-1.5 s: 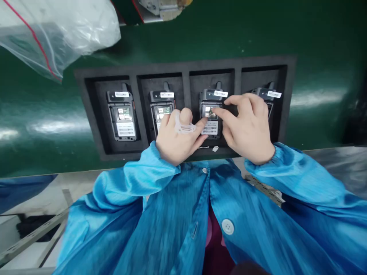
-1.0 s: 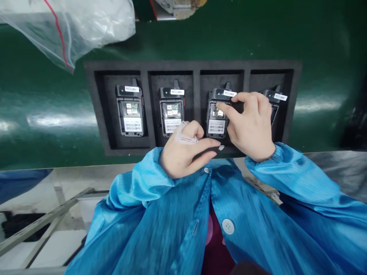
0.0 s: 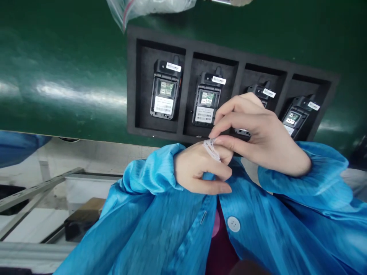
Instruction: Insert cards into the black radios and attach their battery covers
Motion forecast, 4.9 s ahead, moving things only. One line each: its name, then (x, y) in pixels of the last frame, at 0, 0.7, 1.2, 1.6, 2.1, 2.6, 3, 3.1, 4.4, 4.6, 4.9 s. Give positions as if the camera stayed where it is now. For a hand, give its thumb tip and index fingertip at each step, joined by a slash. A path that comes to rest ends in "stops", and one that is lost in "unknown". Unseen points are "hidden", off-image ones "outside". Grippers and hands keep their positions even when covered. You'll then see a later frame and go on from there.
black foam tray with four compartments: (236, 98) (236, 98) (236, 98) (236, 98) (236, 98) (236, 98) (236, 98) (236, 98) (259, 107) (275, 110) (279, 111)
black radio: (166, 91) (166, 91) (166, 91) (166, 91) (166, 91) (166, 91) (166, 91) (166, 91) (195, 93) (212, 102) (218, 103)
black radio: (208, 100) (208, 100) (208, 100) (208, 100) (208, 100) (208, 100) (208, 100) (208, 100) (230, 105) (245, 111) (250, 113)
black radio: (253, 107) (253, 107) (253, 107) (253, 107) (253, 107) (253, 107) hidden hidden (276, 114) (293, 119) (298, 116)
black radio: (296, 118) (296, 118) (296, 118) (296, 118) (296, 118) (296, 118) (296, 118) (296, 118) (320, 124) (334, 128) (333, 127)
bunch of thin white rectangular frames: (212, 150) (198, 132) (173, 94) (195, 104) (202, 105) (201, 106) (206, 97) (206, 97) (138, 104) (160, 110) (167, 113)
thin white rectangular frame: hidden (213, 135) (232, 123) (226, 99) (230, 98) (230, 98) (232, 98) (232, 98) (231, 101) (246, 108) (252, 109)
left hand: (230, 193)/(218, 184) (193, 131)/(218, 124) (152, 108)/(171, 114) (216, 123)/(220, 111) (220, 122)/(226, 103) (222, 123)/(223, 104) (229, 117)/(227, 90) (230, 116)/(227, 91) (172, 105)/(160, 83) (188, 114)/(180, 91) (196, 118)/(186, 95)
right hand: (215, 138)/(213, 140) (224, 137)/(225, 137) (241, 124)/(243, 126) (240, 91)/(238, 96) (243, 91)/(240, 94) (247, 115)/(237, 106) (246, 110)/(241, 94) (246, 108)/(239, 93) (231, 148)/(231, 142) (246, 145)/(248, 135) (252, 131)/(254, 115)

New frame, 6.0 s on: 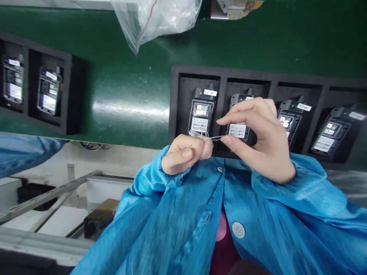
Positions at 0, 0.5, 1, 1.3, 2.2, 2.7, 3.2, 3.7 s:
bunch of thin white rectangular frames: (199, 135) (185, 129) (138, 112) (174, 117) (176, 116) (178, 118) (180, 109) (178, 108)
thin white rectangular frame: (214, 138) (204, 138) (201, 109) stops
left hand: (196, 153)/(188, 165) (166, 122)/(200, 117) (167, 122)/(180, 120) (194, 134)/(196, 115) (197, 134)/(197, 115) (199, 136)/(199, 115) (202, 129)/(200, 107) (201, 126)/(198, 105)
right hand: (221, 136)/(221, 127) (214, 138)/(215, 140) (208, 103)/(210, 106) (208, 105)/(212, 108) (212, 105)/(215, 100) (218, 126)/(206, 118) (217, 120)/(211, 106) (216, 119)/(209, 105)

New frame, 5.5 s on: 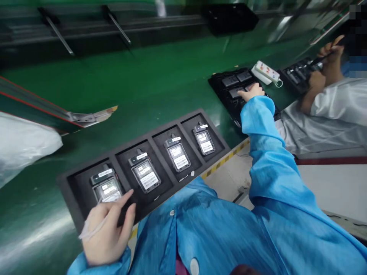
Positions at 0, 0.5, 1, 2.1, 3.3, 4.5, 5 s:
bunch of thin white rectangular frames: (93, 225) (184, 172) (198, 161) (197, 162) (198, 162) hidden (140, 181)
left hand: (131, 207)/(132, 188) (199, 175)/(198, 165) (211, 168)/(208, 155) (207, 167)/(208, 154) (209, 167)/(205, 152) unknown

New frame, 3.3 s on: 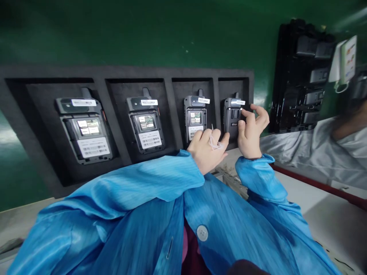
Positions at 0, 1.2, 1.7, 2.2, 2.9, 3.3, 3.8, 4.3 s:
bunch of thin white rectangular frames: (214, 141) hidden hidden (157, 127) (148, 140) (166, 124) (169, 123) (171, 124)
black battery cover: hidden hidden hidden hidden (292, 48) (208, 117) (197, 124) (197, 125)

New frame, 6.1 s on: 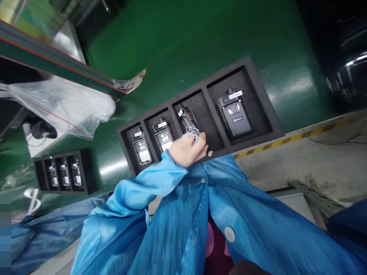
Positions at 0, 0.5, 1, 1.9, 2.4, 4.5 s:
bunch of thin white rectangular frames: (192, 133) (195, 131) (143, 150) (151, 144) (152, 143) (127, 159)
black battery cover: hidden hidden (178, 122) (162, 142) (164, 142) (166, 144)
left hand: (206, 145)/(204, 134) (209, 148)/(213, 132) (170, 158)/(158, 143) (171, 157)/(160, 147) (170, 157)/(159, 146) (152, 166)/(136, 153)

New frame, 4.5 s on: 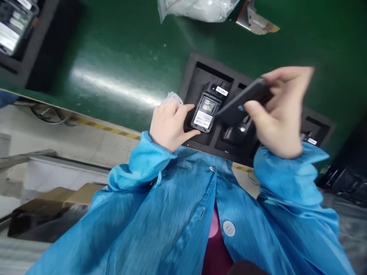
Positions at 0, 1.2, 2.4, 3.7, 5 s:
black foam tray with four compartments: (258, 126) (258, 126) (258, 126) (255, 133) (323, 51)
black radio: (208, 108) (208, 109) (209, 104) (200, 110) (290, 11)
black radio: (238, 124) (238, 124) (238, 124) (235, 124) (314, 35)
black radio: (273, 135) (273, 135) (273, 135) (277, 141) (340, 57)
black radio: (299, 149) (299, 149) (299, 149) (315, 159) (361, 78)
bunch of thin white rectangular frames: (173, 100) (179, 101) (198, 98) hidden hidden
black battery cover: (298, 152) (298, 152) (298, 152) (315, 163) (360, 81)
black battery cover: (272, 139) (272, 139) (272, 139) (275, 145) (338, 61)
black battery cover: (237, 128) (237, 128) (237, 128) (233, 127) (311, 39)
black battery cover: hidden (207, 109) (208, 109) (198, 114) (289, 16)
left hand: (200, 134)/(192, 105) (204, 130)/(192, 115) (212, 118)/(205, 113) (184, 110)/(167, 114) unknown

